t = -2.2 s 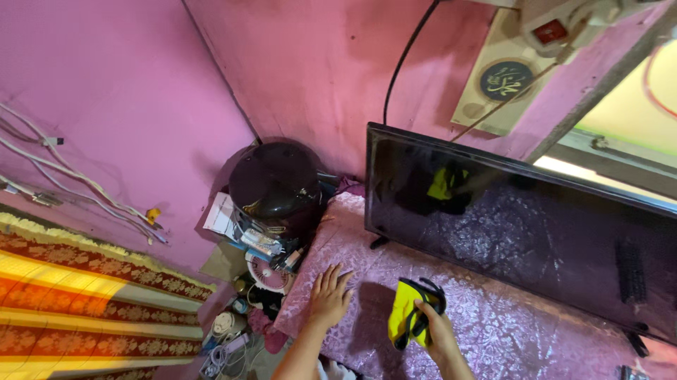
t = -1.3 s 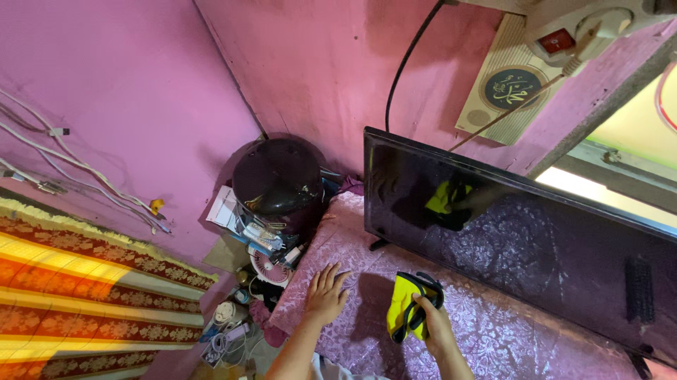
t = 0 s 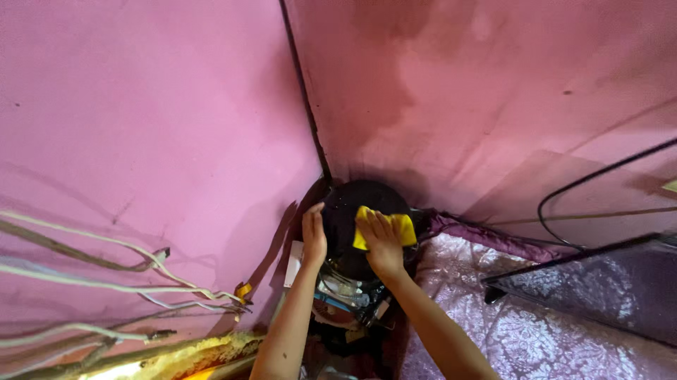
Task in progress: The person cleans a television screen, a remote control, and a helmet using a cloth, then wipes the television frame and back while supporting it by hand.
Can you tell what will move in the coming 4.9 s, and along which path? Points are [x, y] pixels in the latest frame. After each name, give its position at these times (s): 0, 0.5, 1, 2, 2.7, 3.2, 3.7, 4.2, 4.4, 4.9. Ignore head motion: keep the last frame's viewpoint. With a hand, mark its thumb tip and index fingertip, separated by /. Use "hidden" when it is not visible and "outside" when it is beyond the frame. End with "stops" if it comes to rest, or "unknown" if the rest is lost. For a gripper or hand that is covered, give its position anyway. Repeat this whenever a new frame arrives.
yellow and black cleaning cloth: [385, 228] [369, 259] [355, 198] [421, 200] [377, 186] [369, 188] [364, 243] [342, 202] [371, 226] [368, 217]
left hand: [322, 215]/[324, 206] [313, 210]/[324, 194] [325, 207]/[323, 195] [332, 203]/[329, 192] [331, 207]/[329, 195] [327, 206]/[327, 196] [312, 210]/[322, 195] stops
right hand: [370, 247]/[359, 218] [369, 280]/[347, 264] [346, 208]/[337, 189] [419, 208]/[417, 196] [380, 199]/[372, 177] [373, 201]/[370, 182] [368, 273]/[340, 255] [331, 228]/[319, 210] [376, 253]/[349, 228] [357, 241]/[346, 210]

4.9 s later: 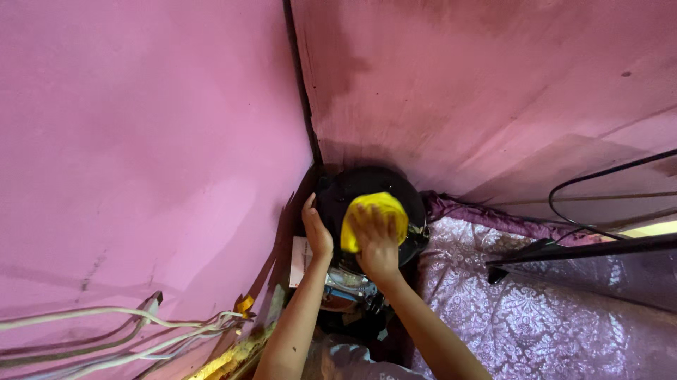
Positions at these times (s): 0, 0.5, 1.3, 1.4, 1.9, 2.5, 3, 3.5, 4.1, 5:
yellow and black cleaning cloth: [374, 218] [406, 213] [394, 189] [376, 183] [379, 169] [343, 229] [409, 222] [398, 199] [403, 192] [396, 183]
left hand: [312, 209]/[313, 194] [316, 206]/[315, 193] [321, 218]/[319, 208] [318, 220]/[319, 208] [317, 221]/[317, 209] [284, 235]/[299, 211] [321, 214]/[318, 204] stops
right hand: [362, 244]/[351, 212] [395, 240]/[388, 205] [377, 190]/[386, 169] [354, 193]/[357, 171] [370, 178]/[386, 170] [335, 262]/[324, 245] [400, 252]/[394, 219] [382, 213]/[382, 190] [407, 220]/[395, 196] [376, 184]/[388, 163]

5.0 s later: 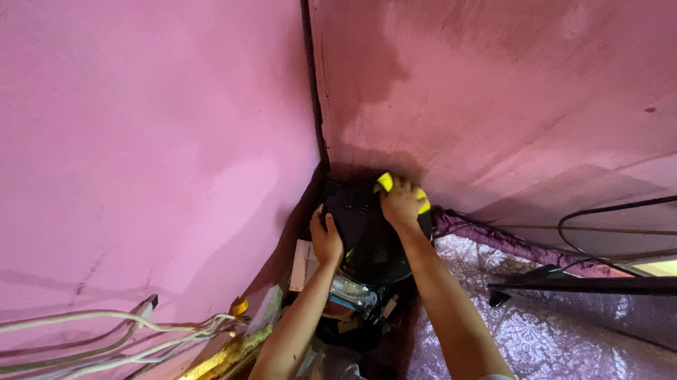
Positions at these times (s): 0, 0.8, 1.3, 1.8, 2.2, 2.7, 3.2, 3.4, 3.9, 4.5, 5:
yellow and black cleaning cloth: [402, 193] [443, 259] [467, 248] [352, 225] [376, 219] [381, 299] [631, 372] outside [655, 318] outside outside
left hand: [327, 215]/[321, 205] [329, 213]/[322, 202] [321, 210]/[315, 200] [315, 214]/[317, 203] [310, 213]/[316, 202] [316, 208]/[319, 199] [326, 210]/[319, 201] [402, 224]/[397, 202] outside outside outside
right hand: [381, 193]/[395, 172] [446, 251]/[430, 252] [459, 257]/[460, 256] [347, 250]/[336, 227] [367, 249]/[363, 213] [390, 315]/[376, 287] [624, 374]/[652, 372] outside [647, 337]/[647, 313] outside outside

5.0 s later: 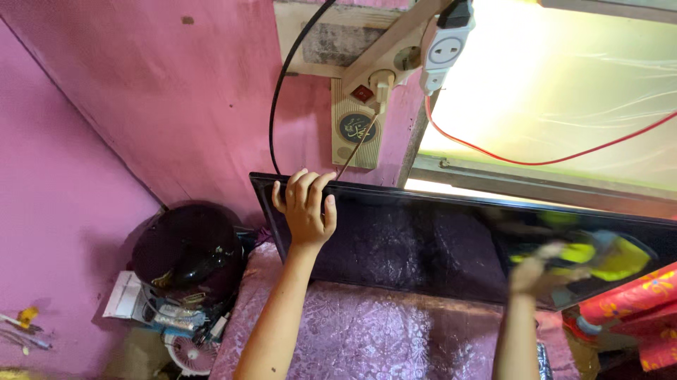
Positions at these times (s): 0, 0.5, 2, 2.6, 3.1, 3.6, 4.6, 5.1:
yellow and black cleaning cloth: [592, 256] [348, 248] [370, 222] [327, 276] [336, 280] [321, 274] stops
left hand: [332, 193]/[330, 175] [324, 194]/[322, 176] [323, 303]/[300, 282] [322, 309]/[299, 282] [322, 307]/[297, 280] [320, 308]/[299, 282] [316, 303]/[299, 278] [315, 304]/[301, 277]
right hand: [540, 237]/[578, 244] [352, 259]/[337, 240] [348, 228]/[339, 206] [339, 294]/[327, 281] [349, 301]/[336, 286] [327, 297]/[317, 281] [321, 298]/[314, 287] [321, 298]/[308, 278]

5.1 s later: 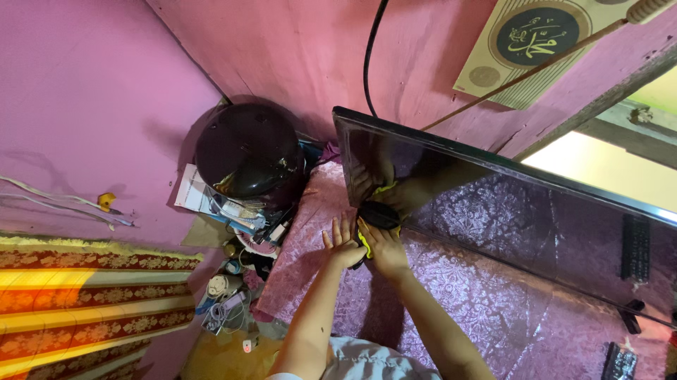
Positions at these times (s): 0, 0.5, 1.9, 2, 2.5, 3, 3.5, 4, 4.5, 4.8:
yellow and black cleaning cloth: [377, 224] [377, 224] [386, 235] [400, 236] [451, 254] [542, 290] [499, 277] [489, 276] [495, 275] [595, 314]
left hand: [364, 250]/[353, 216] [367, 251]/[352, 218] [366, 249]/[351, 218] [367, 250]/[352, 219] [369, 253]/[352, 218] [369, 254]/[353, 221] [368, 255]/[352, 222] [365, 256]/[347, 223] [372, 261]/[353, 228] [407, 275]/[386, 247]
right hand: [373, 246]/[362, 223] [374, 252]/[362, 225] [394, 234]/[386, 229] [408, 233]/[401, 227] [467, 256]/[460, 243] [551, 290]/[544, 269] [516, 276]/[511, 261] [504, 277]/[499, 270] [502, 276]/[498, 271] [608, 314]/[604, 297]

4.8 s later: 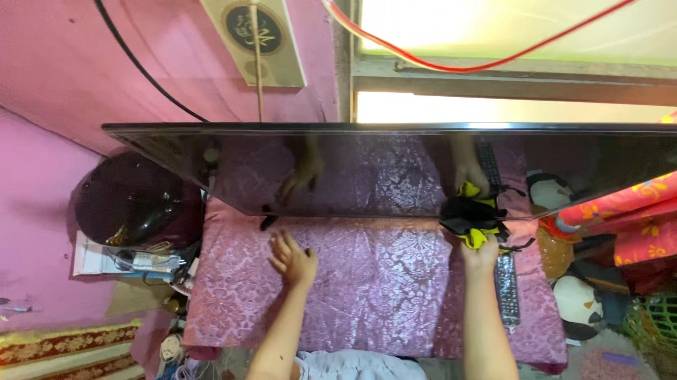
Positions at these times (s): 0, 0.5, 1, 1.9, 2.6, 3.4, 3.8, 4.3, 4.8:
yellow and black cleaning cloth: [474, 228] [492, 222] [482, 224] [421, 234] [509, 226] [491, 226] [391, 227] [376, 230] [388, 227]
left hand: [311, 248]/[282, 229] [405, 254]/[393, 220] [415, 252]/[405, 221] [411, 256]/[405, 225] [414, 256]/[406, 227] [407, 259]/[400, 230] [380, 264]/[372, 234] [347, 271]/[342, 242] [332, 276]/[333, 246]
right hand: [482, 224]/[476, 212] [499, 218]/[495, 214] [472, 221]/[472, 214] [430, 231]/[422, 223] [526, 222]/[518, 213] [498, 222]/[493, 215] [398, 220]/[392, 218] [385, 224]/[379, 222] [389, 228]/[383, 223]

